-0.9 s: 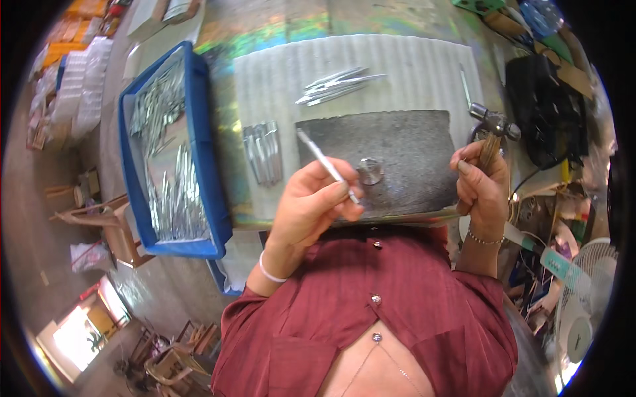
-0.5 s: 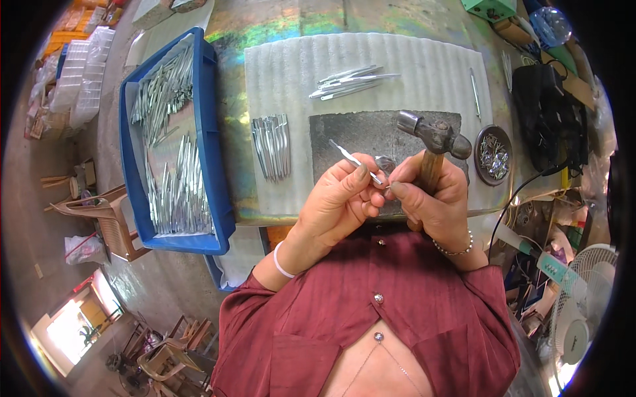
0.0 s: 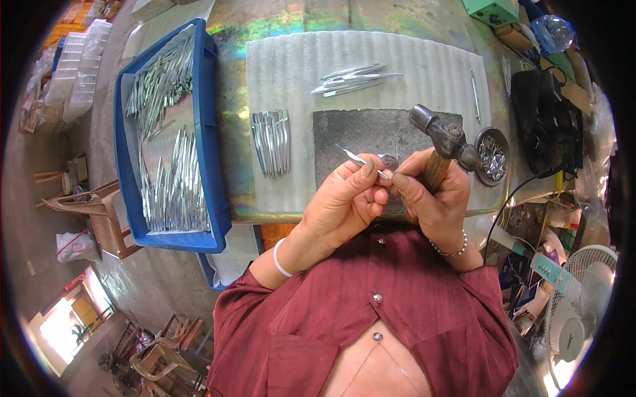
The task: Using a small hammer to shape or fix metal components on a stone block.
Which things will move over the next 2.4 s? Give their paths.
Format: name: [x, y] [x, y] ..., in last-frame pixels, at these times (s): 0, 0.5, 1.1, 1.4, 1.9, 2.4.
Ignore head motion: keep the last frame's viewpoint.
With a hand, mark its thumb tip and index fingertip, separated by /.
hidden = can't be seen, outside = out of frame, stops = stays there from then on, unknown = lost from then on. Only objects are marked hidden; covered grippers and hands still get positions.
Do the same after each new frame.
slim silver metal tool: [362, 164] [329, 162] [338, 158] [349, 160] [352, 168] [382, 190]
small ball-peen hammer with wooden handle: [440, 152] [434, 154] [424, 148] stops
left hand: [362, 162]/[376, 165] [329, 161]/[340, 158] [365, 169]/[366, 162] [373, 168]/[376, 167] [373, 171]/[377, 168] [374, 177]/[385, 171]
right hand: [395, 178]/[396, 176] [404, 185]/[414, 154] [408, 177]/[414, 155] [413, 177]/[417, 161] [413, 178]/[416, 164] [419, 174]/[415, 163]

